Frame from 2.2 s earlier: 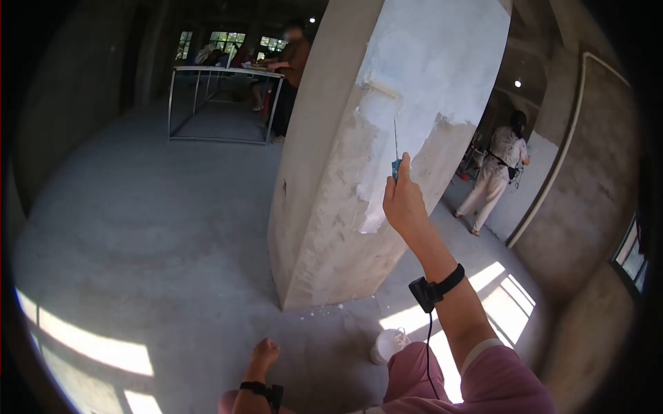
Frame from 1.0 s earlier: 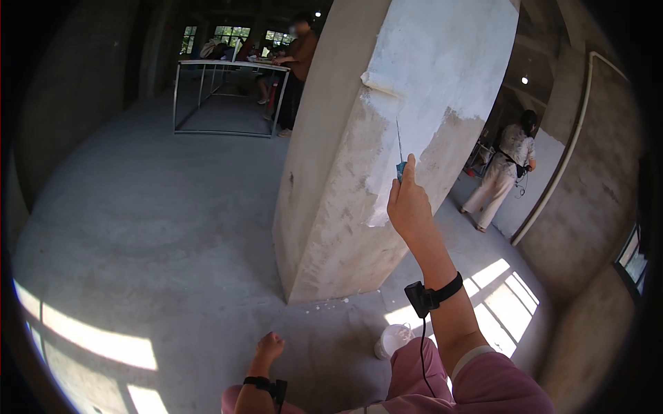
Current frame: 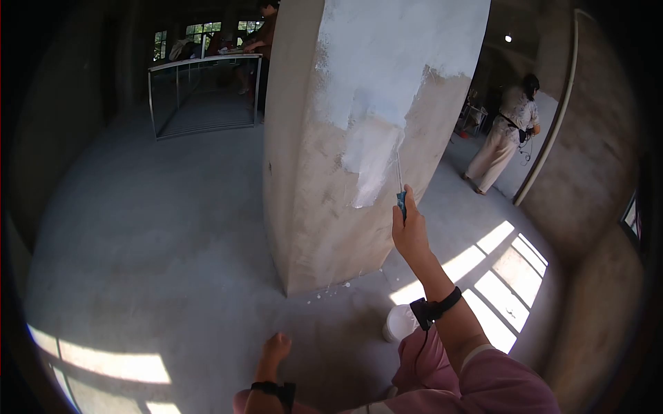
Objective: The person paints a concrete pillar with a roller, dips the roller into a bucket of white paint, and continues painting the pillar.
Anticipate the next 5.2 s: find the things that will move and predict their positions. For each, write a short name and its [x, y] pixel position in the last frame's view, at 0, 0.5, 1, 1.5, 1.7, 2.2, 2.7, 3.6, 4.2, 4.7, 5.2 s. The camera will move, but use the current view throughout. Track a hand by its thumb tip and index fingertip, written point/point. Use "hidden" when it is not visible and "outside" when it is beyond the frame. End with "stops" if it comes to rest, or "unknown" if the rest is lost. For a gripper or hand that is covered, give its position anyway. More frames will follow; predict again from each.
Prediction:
small paint roller with blue handle: [399, 161] [439, 54] [447, 55] [438, 71] [444, 43] [437, 37] [429, 26] [412, 14] [396, 23] [384, 32] [380, 10]
right hand: [397, 210]/[409, 187] [446, 97]/[454, 87] [461, 100]/[467, 88] [459, 118]/[462, 100] [467, 88]/[467, 78] [469, 83]/[470, 87] [463, 70]/[461, 72] [452, 57]/[454, 64] [444, 67]/[449, 76] [429, 83]/[432, 78] [420, 65]/[424, 55]

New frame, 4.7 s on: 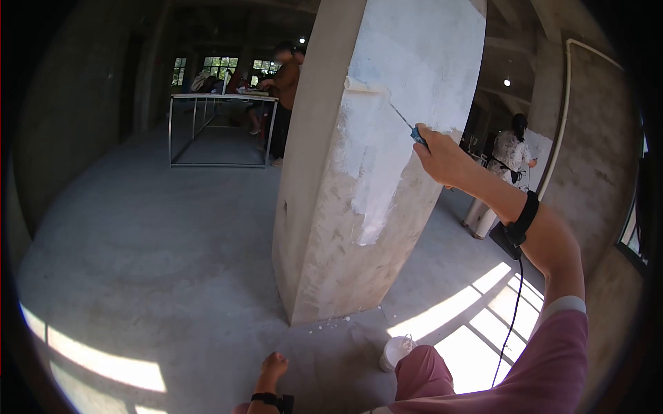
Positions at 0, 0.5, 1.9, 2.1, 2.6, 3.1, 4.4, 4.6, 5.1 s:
small paint roller with blue handle: [392, 107] [390, 89] [353, 226] [347, 198] [355, 128] [350, 150] [383, 122] [399, 83] [389, 105]
left hand: [287, 360]/[280, 358] [289, 360]/[282, 358] [370, 273]/[367, 276] [357, 256]/[353, 264] [347, 180]/[339, 187] [347, 205]/[338, 211] [375, 172]/[367, 179] [384, 121]/[376, 128] [377, 145]/[368, 153]
right hand: [419, 144]/[422, 140] [414, 131]/[418, 122] [395, 292]/[385, 273] [378, 318]/[367, 317] [373, 330]/[371, 333] stops

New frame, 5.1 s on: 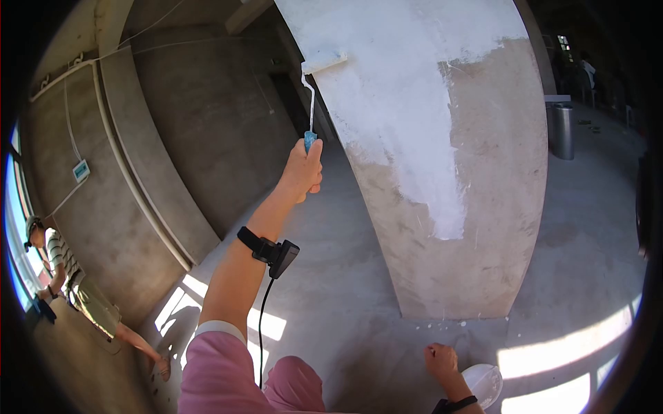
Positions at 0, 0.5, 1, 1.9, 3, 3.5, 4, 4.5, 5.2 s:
small paint roller with blue handle: [313, 97] [335, 141] [325, 100] [352, 164] [355, 173] [325, 175] [325, 154] [325, 160] [330, 175]
left hand: [321, 141]/[315, 152] [339, 191]/[333, 198] [333, 144]/[327, 156] [357, 212]/[349, 219] [365, 218]/[361, 230] [341, 218]/[340, 229] [340, 197]/[339, 207] [338, 206]/[333, 216] [337, 222]/[334, 233]

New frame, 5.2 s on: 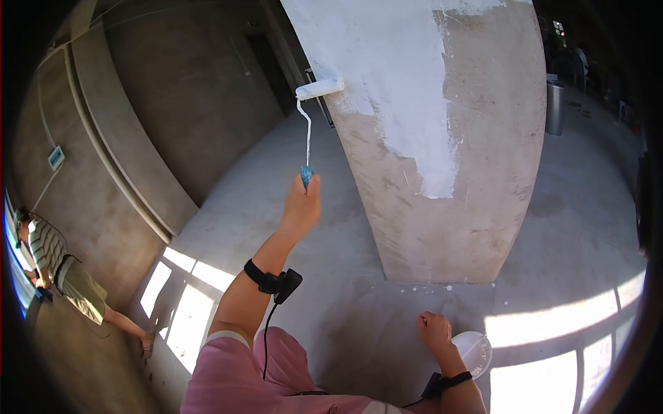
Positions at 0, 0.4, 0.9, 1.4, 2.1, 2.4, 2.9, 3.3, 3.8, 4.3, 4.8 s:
small paint roller with blue handle: [309, 125] [303, 120] [289, 110] [290, 98] [306, 79] [335, 141] [326, 75] [341, 107] [358, 162] [351, 130] [352, 141]
left hand: [318, 177]/[314, 189] [313, 170]/[310, 183] [303, 157]/[300, 168] [302, 150]/[296, 159] [318, 130]/[312, 143] [346, 195]/[340, 203] [342, 129]/[334, 140] [347, 166]/[339, 175] [365, 214]/[355, 218] [365, 183]/[358, 191] [370, 196]/[367, 204]

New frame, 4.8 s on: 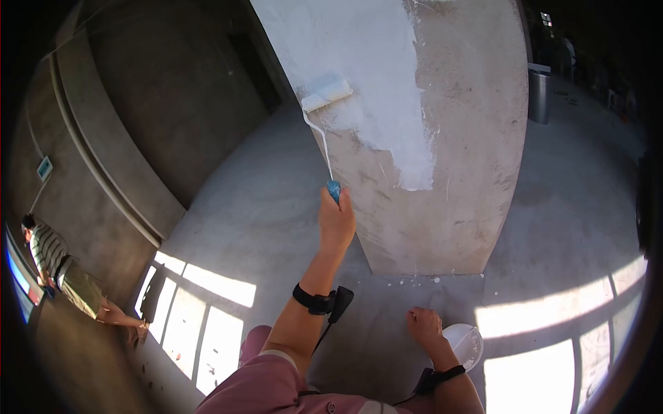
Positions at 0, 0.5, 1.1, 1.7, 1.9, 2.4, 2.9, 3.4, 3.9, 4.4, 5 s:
small paint roller with blue handle: [323, 137] [315, 135] [318, 141] [307, 125] [324, 156] [318, 133] [310, 176] [309, 159] [311, 157] [301, 145] [302, 155]
left hand: [344, 191]/[341, 199] [336, 189]/[332, 196] [334, 192]/[329, 199] [327, 182]/[322, 191] [339, 205]/[333, 212] [331, 189]/[323, 197] [321, 226]/[318, 233] [322, 208]/[316, 214] [325, 207]/[316, 212] [317, 194]/[312, 201] [316, 203]/[312, 211]

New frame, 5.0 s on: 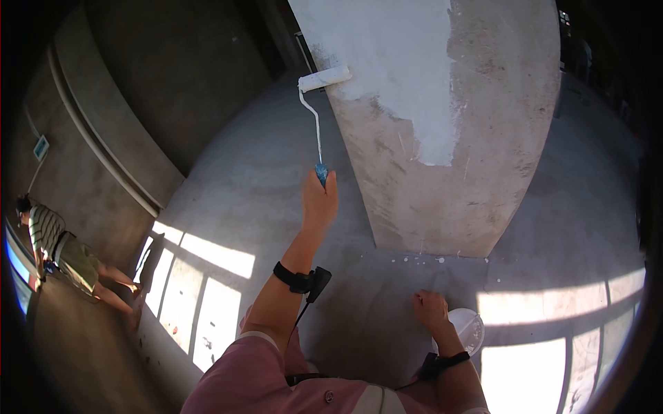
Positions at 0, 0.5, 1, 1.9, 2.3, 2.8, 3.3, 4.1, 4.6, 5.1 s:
small paint roller with blue handle: [316, 118] [308, 104] [304, 74] outside [360, 101] [361, 64] [392, 167] [404, 163] [419, 115] [396, 191]
left hand: [329, 171]/[324, 179] [321, 159]/[317, 166] [322, 134]/[317, 144] [332, 42]/[324, 55] [374, 165]/[364, 170] [377, 127]/[369, 135] [400, 217]/[389, 215] [408, 219]/[398, 222] [423, 178]/[411, 178] [401, 250]/[398, 254]

